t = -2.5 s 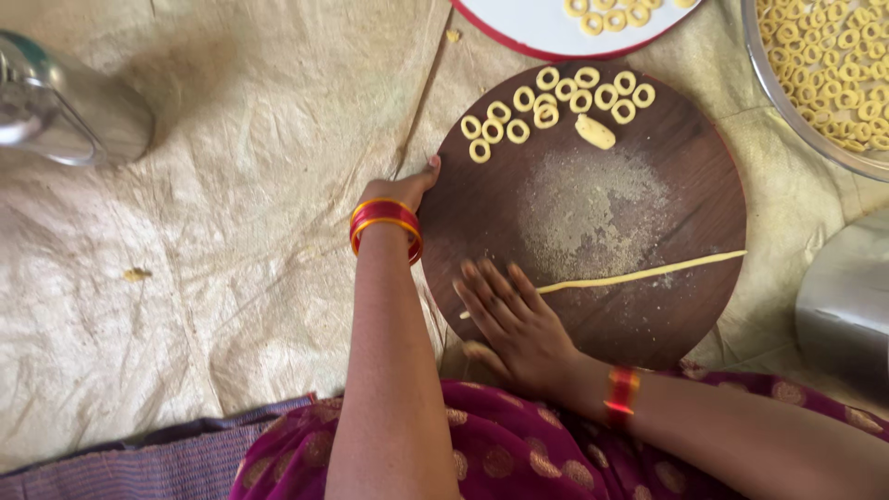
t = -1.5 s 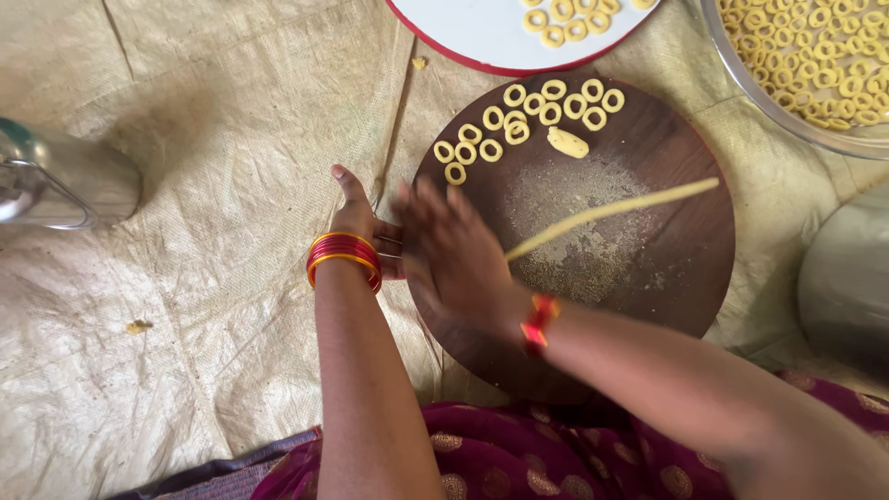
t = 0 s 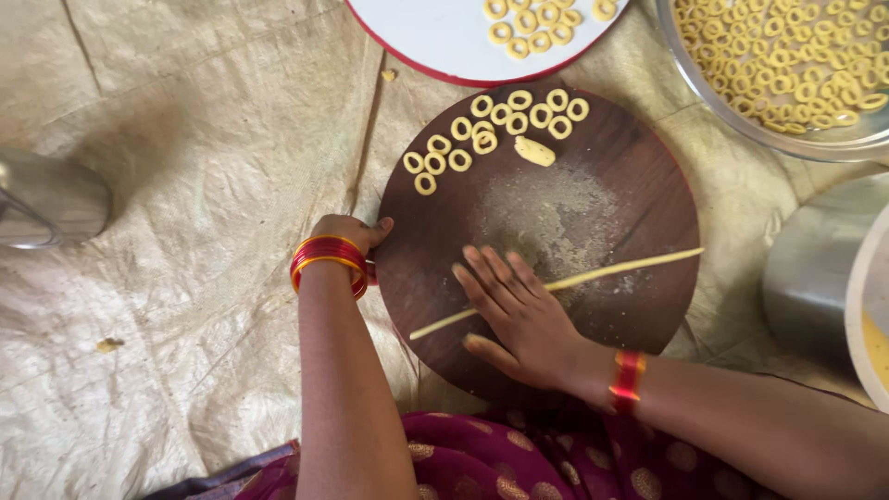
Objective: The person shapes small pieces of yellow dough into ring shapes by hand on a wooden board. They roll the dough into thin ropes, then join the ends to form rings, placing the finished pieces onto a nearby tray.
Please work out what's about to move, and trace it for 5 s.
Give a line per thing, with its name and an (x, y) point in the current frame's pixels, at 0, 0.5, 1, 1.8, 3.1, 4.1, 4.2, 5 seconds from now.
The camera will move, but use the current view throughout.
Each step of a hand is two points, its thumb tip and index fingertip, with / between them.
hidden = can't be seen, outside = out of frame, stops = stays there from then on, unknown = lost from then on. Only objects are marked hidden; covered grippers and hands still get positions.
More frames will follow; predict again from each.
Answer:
long yellow dough rope: (558, 285) (542, 221) (561, 279) (557, 277) (540, 203) (551, 254) (551, 260) (559, 288)
small oblong dough lump: (535, 151) (540, 175) (545, 201) (525, 152) stops
right hand: (467, 337)/(465, 263) (483, 191)/(497, 118) (572, 254)/(566, 205) (572, 194)/(564, 144) (597, 123)/(621, 61) (620, 226)/(638, 157) (627, 242)/(655, 161) (580, 321)/(580, 244)

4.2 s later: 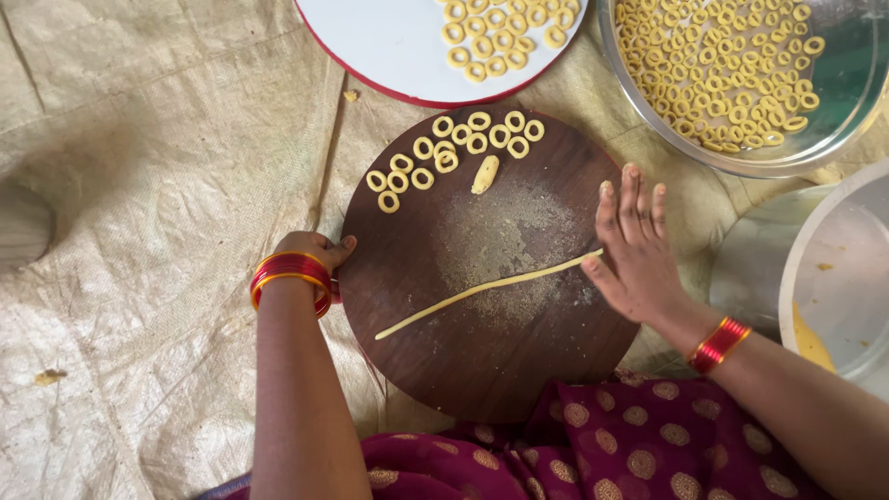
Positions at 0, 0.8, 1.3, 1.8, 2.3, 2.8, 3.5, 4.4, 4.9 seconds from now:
long yellow dough rope: (514, 279) (523, 305) (510, 247) (529, 302) (523, 277) (523, 277) (510, 272) (516, 260) (521, 270)
left hand: (356, 239)/(339, 269) (366, 244)/(335, 270) (368, 246)/(334, 269) (372, 241)/(336, 263) (370, 244)/(338, 270) (371, 246)/(333, 265) (312, 199)/(326, 245) (264, 178)/(306, 236) (249, 171)/(290, 234)
right hand: (584, 259)/(605, 183) (545, 337)/(541, 263) (459, 234)/(463, 167) (463, 359)/(453, 289) (432, 320)/(427, 251) (395, 296)/(387, 232) (361, 362)/(353, 289) (335, 305)/(324, 241) (348, 388)/(323, 337)

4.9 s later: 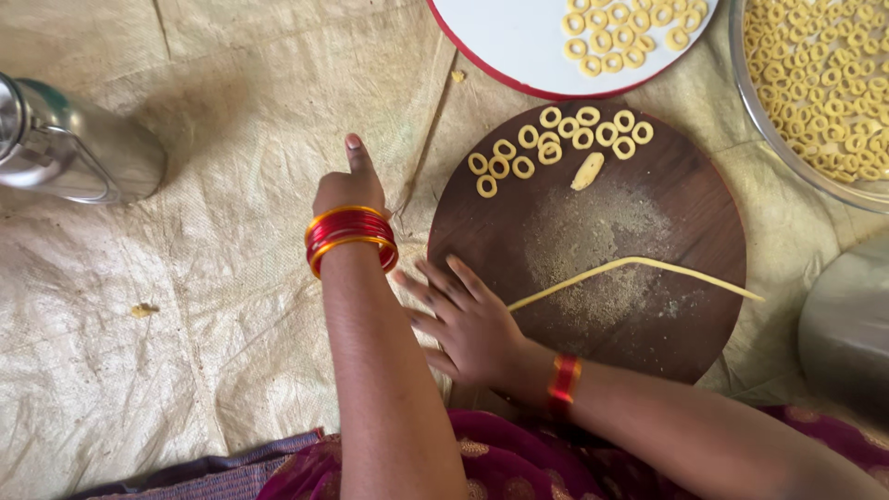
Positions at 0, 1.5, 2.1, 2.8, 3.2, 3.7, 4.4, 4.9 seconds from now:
long yellow dough rope: (604, 268) (595, 275) (588, 258) (635, 249) (645, 250) (665, 247) (664, 245) (676, 243)
left hand: (350, 129)/(371, 197) (506, 319)/(496, 311) (527, 284)/(524, 272) (573, 269)/(564, 249) (593, 281)/(581, 283) (598, 257)/(602, 254) (593, 244)/(587, 230) (595, 251)/(599, 225)
right hand: (413, 354)/(396, 301) (656, 286)/(647, 274) (651, 263)/(640, 238) (582, 275)/(572, 267) (592, 262)/(578, 231) (578, 278)/(578, 251) (596, 274)/(593, 250) (618, 269)/(608, 250)

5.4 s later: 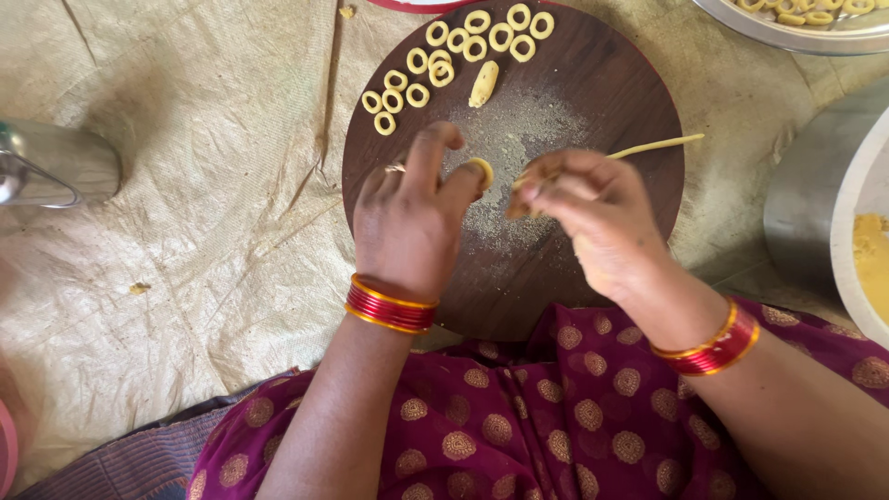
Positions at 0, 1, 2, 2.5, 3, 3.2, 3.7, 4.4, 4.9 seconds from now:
long yellow dough rope: (597, 161) (603, 175) (590, 176) (582, 176) (589, 166) (592, 169) (590, 186) (602, 182) (606, 179)
yellow dough ring: (479, 174) (411, 196) (387, 189) stops
left hand: (466, 178)/(470, 177) (424, 208)/(411, 199) (503, 194)/(496, 163) (468, 197)/(468, 192) (504, 222)/(508, 225) (493, 211)/(507, 206) (489, 189)/(494, 173) (510, 196)/(507, 168) (496, 191)/(497, 174)
right hand: (530, 193)/(526, 184) (567, 164)/(566, 156) (541, 182)/(517, 182) (540, 191)/(530, 172) (546, 177)/(541, 155) (542, 180)/(538, 162) (525, 205)/(514, 191) (536, 194)/(524, 187) (568, 165)/(565, 159)

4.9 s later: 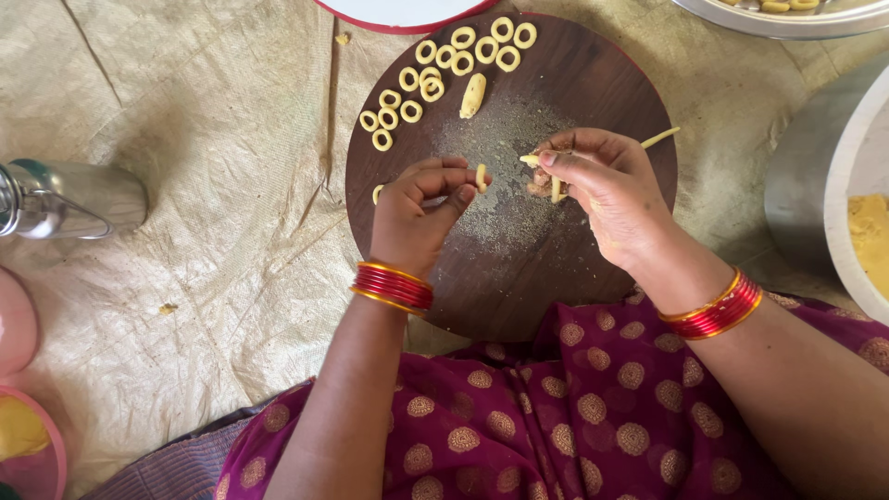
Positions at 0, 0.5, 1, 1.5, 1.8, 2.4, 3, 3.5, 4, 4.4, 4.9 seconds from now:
long yellow dough rope: (583, 171) (585, 174) (586, 178) (582, 185) (577, 185) (564, 178) (577, 177) (575, 178) (575, 178) (572, 177) (561, 189)
yellow dough ring: (481, 176) (461, 178) (356, 188) (363, 183) stops
left hand: (479, 191)/(479, 174) (462, 192)/(455, 181) (366, 195)/(355, 191) (385, 169)/(391, 159) (502, 191)/(487, 163) (466, 186)/(468, 174) (497, 218)/(504, 216) (498, 215)/(502, 215) (501, 218)/(504, 217) (483, 199)/(494, 203) (477, 192)/(490, 179)
right hand: (545, 160)/(542, 155) (542, 163)/(538, 159) (542, 167)/(538, 167) (545, 151)/(523, 165) (564, 140)/(496, 175) (517, 198)/(510, 181) (526, 182)/(517, 159) (526, 184)/(525, 166) (530, 182)/(524, 166) (530, 195)/(518, 163) (515, 205)/(506, 186)

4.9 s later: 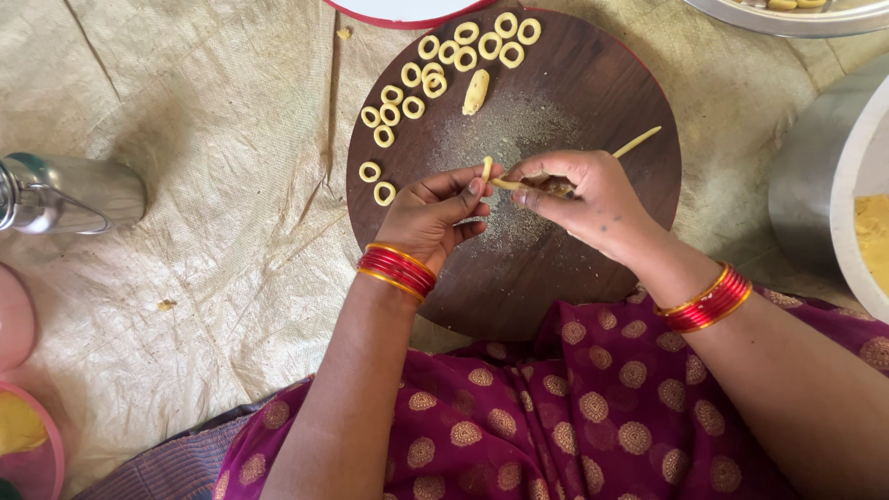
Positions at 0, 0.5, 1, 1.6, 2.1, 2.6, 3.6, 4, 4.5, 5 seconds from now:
long yellow dough rope: (563, 183) (551, 181) (551, 191) (565, 181) (568, 184) (568, 184) (544, 195) (539, 164) (535, 165) (531, 183)
yellow dough ring: hidden hidden hidden (484, 174) (376, 170) (401, 188) stops
left hand: (479, 186)/(491, 173) (492, 187)/(483, 167) (481, 175)/(489, 168) (481, 185)/(478, 172) (386, 179)/(375, 173) (385, 193)/(388, 172) (480, 189)/(477, 162) (486, 209)/(487, 206) (500, 221)/(515, 212) (491, 198)/(500, 185)
right hand: (517, 200)/(508, 180) (523, 189)/(508, 178) (528, 185)/(517, 182) (565, 150)/(555, 150) (567, 151)/(557, 154) (567, 154)/(557, 154) (515, 216)/(511, 186) (537, 179)/(530, 164) (534, 174)/(531, 155) (523, 192)/(518, 179)

